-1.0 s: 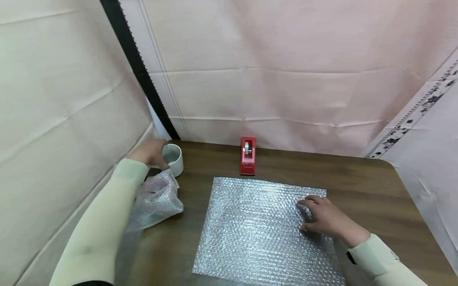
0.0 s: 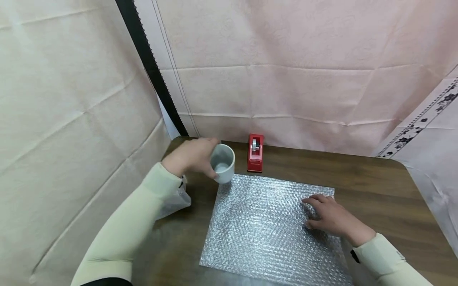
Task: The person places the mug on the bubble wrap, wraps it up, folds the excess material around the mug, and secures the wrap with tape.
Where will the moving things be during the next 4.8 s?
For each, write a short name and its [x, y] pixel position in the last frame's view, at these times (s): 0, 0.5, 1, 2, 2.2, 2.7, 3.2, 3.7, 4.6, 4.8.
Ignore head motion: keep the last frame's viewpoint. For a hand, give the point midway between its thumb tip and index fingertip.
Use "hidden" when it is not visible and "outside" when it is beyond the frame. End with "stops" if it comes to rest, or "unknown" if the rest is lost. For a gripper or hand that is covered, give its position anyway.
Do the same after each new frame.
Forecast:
white mug: [223, 164] [265, 198] [286, 214] [279, 205] [278, 204] [274, 201] [274, 203] [275, 203] [272, 203] [271, 203]
bubble wrap sheet: [276, 228] [276, 228] [276, 228] [275, 223] [272, 224] [272, 224] [272, 224] [273, 225] [262, 226] [260, 226]
left hand: [218, 162] [260, 198] [279, 215] [274, 206] [272, 204] [268, 201] [269, 203] [269, 204] [267, 206] [265, 203]
right hand: [302, 213] [299, 211] [305, 211] [292, 208] [298, 193] [314, 187] [314, 188] [304, 179] [269, 206] [266, 209]

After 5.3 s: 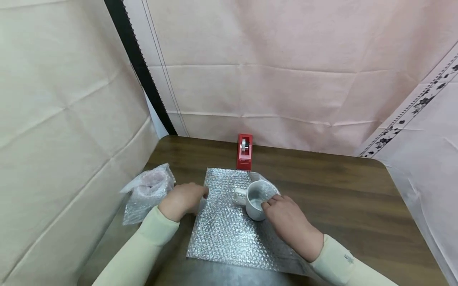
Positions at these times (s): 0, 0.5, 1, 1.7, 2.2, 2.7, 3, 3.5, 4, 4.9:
white mug: [258, 200] [263, 196] [263, 195] stops
bubble wrap sheet: [248, 222] [250, 221] [262, 217] [269, 208] [270, 207] [268, 208] [268, 209] [266, 208] [265, 205] [275, 214]
left hand: [199, 203] [204, 225] [230, 214] [260, 190] [265, 182] [262, 183] [261, 184] [216, 176] [223, 176] [261, 197]
right hand: [268, 209] [274, 205] [273, 204] [273, 204] [281, 205] [271, 199] [269, 202] [267, 204] stops

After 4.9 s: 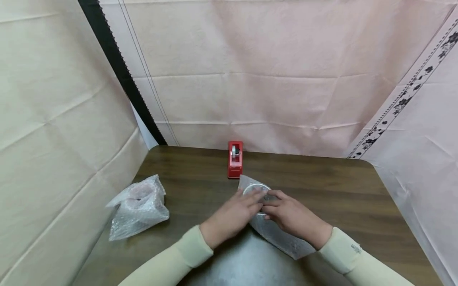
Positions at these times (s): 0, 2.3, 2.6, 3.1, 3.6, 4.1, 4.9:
white mug: [258, 199] [261, 201] [257, 199] [259, 200] [259, 201] [261, 205] [262, 209]
bubble wrap sheet: [267, 219] [269, 213] [260, 209] [262, 208] [262, 208] [264, 207] [264, 211]
left hand: [252, 203] [255, 216] [254, 214] [256, 217] [260, 216] [258, 223] [257, 224]
right hand: [260, 213] [289, 219] [269, 200] [255, 190] [257, 192] [260, 174] [251, 195]

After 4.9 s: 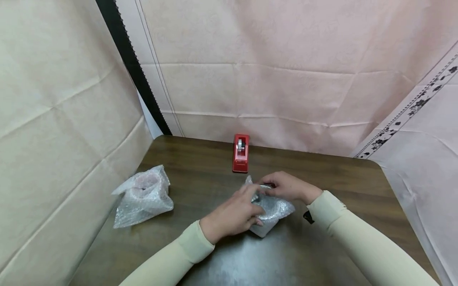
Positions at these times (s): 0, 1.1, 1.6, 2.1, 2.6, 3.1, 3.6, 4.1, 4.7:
white mug: [267, 206] [265, 207] [265, 210] [263, 209] [261, 206] [258, 206] [252, 205] [248, 203] [249, 201]
bubble wrap sheet: [269, 208] [267, 209] [266, 211] [265, 210] [263, 208] [259, 207] [252, 206] [248, 204] [249, 202]
left hand: [262, 221] [260, 216] [261, 216] [255, 214] [256, 213] [247, 209] [239, 202] [240, 204] [243, 207]
right hand: [257, 191] [252, 187] [253, 190] [250, 188] [255, 185] [252, 191] [250, 196] [248, 199] [252, 214]

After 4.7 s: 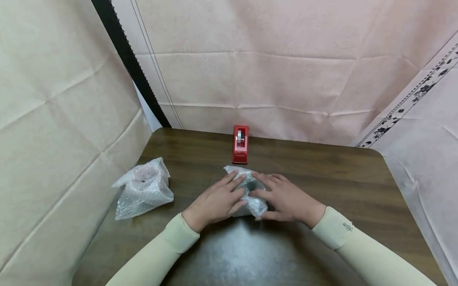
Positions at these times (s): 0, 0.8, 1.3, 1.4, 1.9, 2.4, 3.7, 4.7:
right hand: [252, 206] [245, 198] [256, 186] [257, 184] [255, 186] [244, 154] [237, 155] [240, 155]

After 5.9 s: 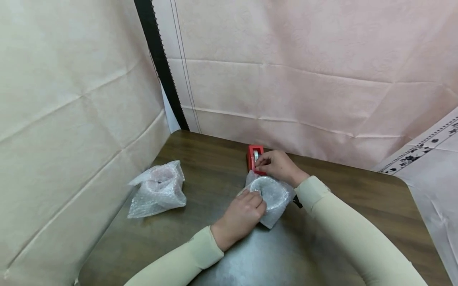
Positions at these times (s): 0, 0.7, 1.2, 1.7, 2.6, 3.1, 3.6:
white mug: [267, 196] [268, 190] [268, 194] [274, 201] [275, 213] [276, 212] [275, 203]
bubble wrap sheet: [269, 199] [268, 192] [270, 197] [275, 202] [275, 211] [276, 211] [275, 204]
left hand: [260, 205] [257, 194] [257, 199] [262, 207] [264, 225] [264, 224] [262, 214]
right hand: [254, 169] [261, 170] [265, 173] [269, 179] [269, 176] stops

